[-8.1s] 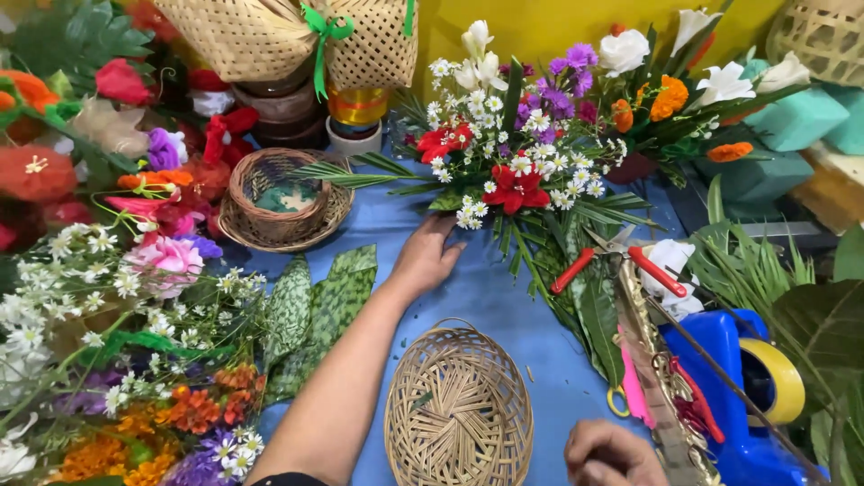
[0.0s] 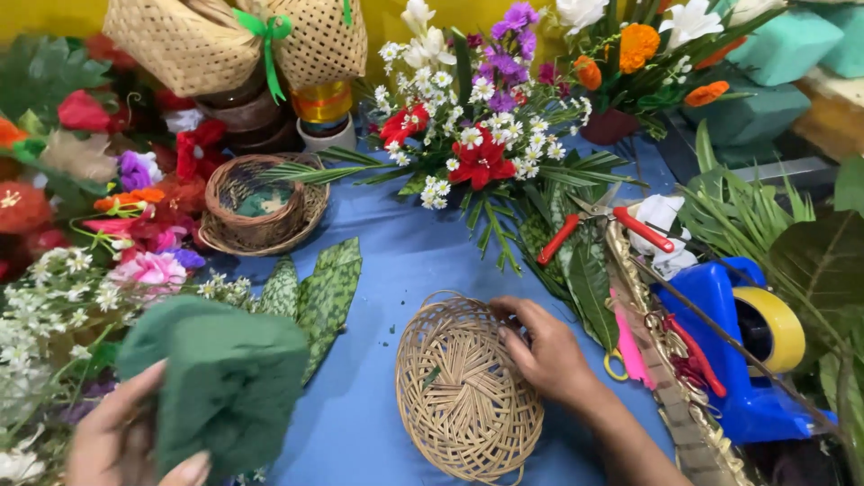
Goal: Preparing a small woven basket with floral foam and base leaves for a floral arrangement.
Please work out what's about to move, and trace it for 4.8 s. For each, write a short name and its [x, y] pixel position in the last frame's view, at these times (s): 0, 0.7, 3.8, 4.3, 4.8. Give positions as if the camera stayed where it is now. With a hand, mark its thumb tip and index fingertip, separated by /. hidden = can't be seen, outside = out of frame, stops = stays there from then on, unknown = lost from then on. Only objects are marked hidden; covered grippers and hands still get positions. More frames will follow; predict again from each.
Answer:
oval wicker basket: [468, 389] [458, 407] [459, 385] [440, 350] [442, 352]
rectangular dark green foam block: [232, 392] [417, 355] [447, 350] stops
rounded green foam piece: [155, 332] [397, 297] hidden hidden hidden
left hand: [220, 445]/[186, 356] [397, 399]/[400, 324] unknown
right hand: [507, 330]/[494, 305] [479, 373]/[454, 305] [514, 337]/[495, 310] [468, 279]/[458, 268] [462, 251]/[461, 237]

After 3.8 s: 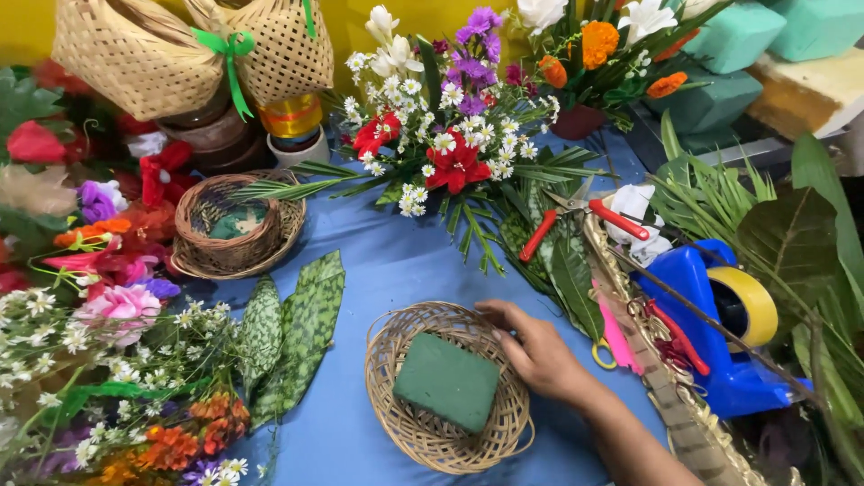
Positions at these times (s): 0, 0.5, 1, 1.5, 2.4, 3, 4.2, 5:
oval wicker basket: [448, 387] [427, 354] stops
red, white and purple flower arrangement: [443, 124] [443, 124] [443, 124] [443, 124] [443, 124] [445, 122] [459, 136] [453, 135]
right hand: [499, 334]/[479, 309] [450, 280]/[439, 270] [442, 253]/[440, 239] [442, 236]/[442, 207] [457, 222]/[467, 194] [462, 203]/[471, 174] [467, 208]/[483, 189] [491, 197]/[493, 188]

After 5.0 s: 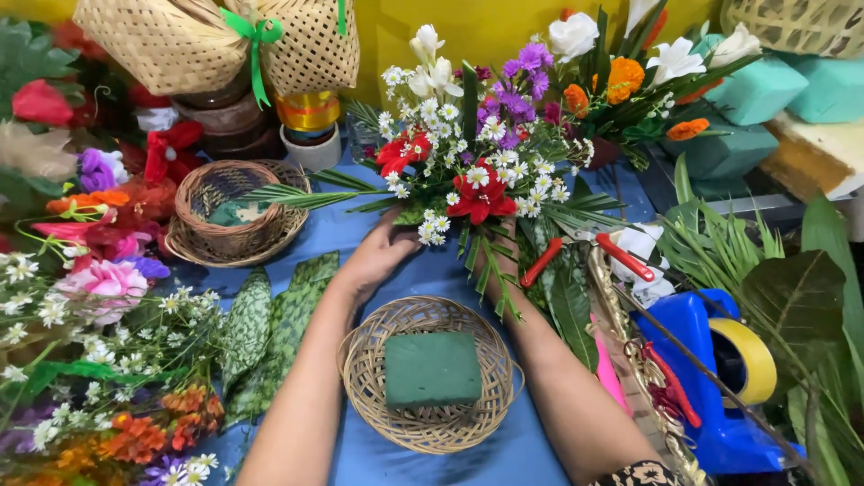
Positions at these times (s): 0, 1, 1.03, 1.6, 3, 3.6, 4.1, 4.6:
oval wicker basket: [428, 374] [432, 380] [433, 380] [432, 381] [431, 361] [425, 354] stops
rectangular dark green foam block: [432, 369] [432, 369] [432, 369] [432, 369] [437, 356] [431, 351] stops
left hand: [417, 247]/[409, 208] [390, 325]/[409, 293] [388, 327]/[408, 292] [374, 341]/[409, 296] [371, 324]/[404, 290] [372, 325]/[402, 287] [363, 287]/[375, 269] [381, 319]/[403, 283]
right hand: [500, 217]/[502, 208] [501, 280]/[509, 251] [501, 280]/[507, 252] [487, 305]/[464, 298] [457, 398]/[462, 322] [453, 386]/[454, 314] [458, 400]/[457, 310] [461, 389]/[459, 318]

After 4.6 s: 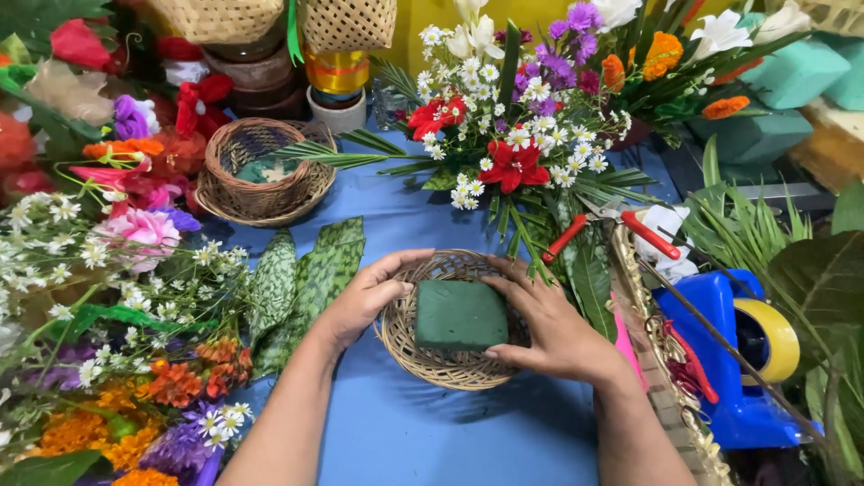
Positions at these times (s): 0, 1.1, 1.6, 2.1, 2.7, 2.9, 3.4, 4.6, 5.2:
red-handled pruning shears: [605, 221] [605, 221] [605, 221] [605, 221] [605, 221] [605, 221] [616, 215] [621, 207] [627, 207]
left hand: [408, 285]/[431, 252] [422, 298]/[441, 268] [420, 299]/[435, 266] [423, 302]/[438, 270] stops
right hand: [486, 356]/[486, 288] [492, 361]/[487, 276] [533, 311]/[534, 266] [540, 263]/[550, 232] [544, 246]/[561, 230] [553, 242]/[564, 228] [561, 267]/[566, 236] [584, 264]/[597, 262] [602, 235]/[615, 228]

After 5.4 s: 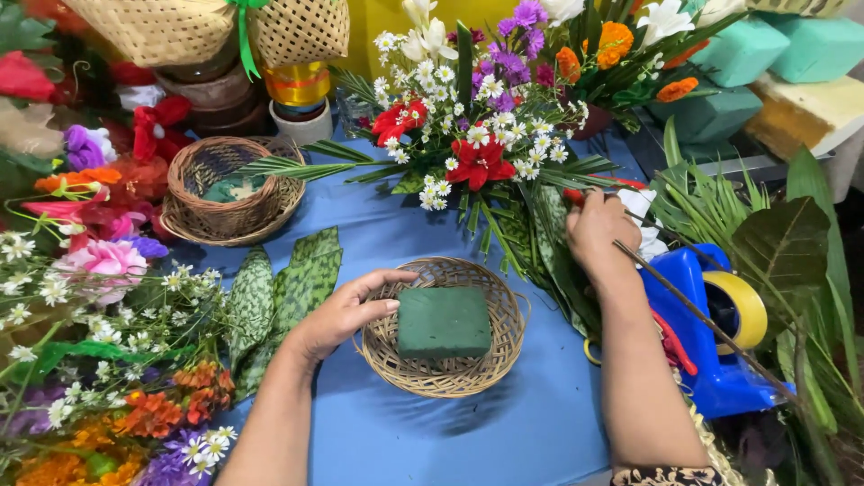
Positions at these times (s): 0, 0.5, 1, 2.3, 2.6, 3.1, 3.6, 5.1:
red, white and purple flower arrangement: [468, 124] [468, 124] [468, 124] [466, 123] [467, 122] [451, 117] stops
red-handled pruning shears: [594, 189] [621, 170] [611, 181] stops
right hand: [576, 211]/[592, 210] [622, 196]/[629, 197] [597, 211]/[613, 203] [489, 221]/[507, 186] [480, 206]/[497, 177] [469, 218]/[485, 186] [497, 230]/[512, 217] [541, 232]/[547, 231]

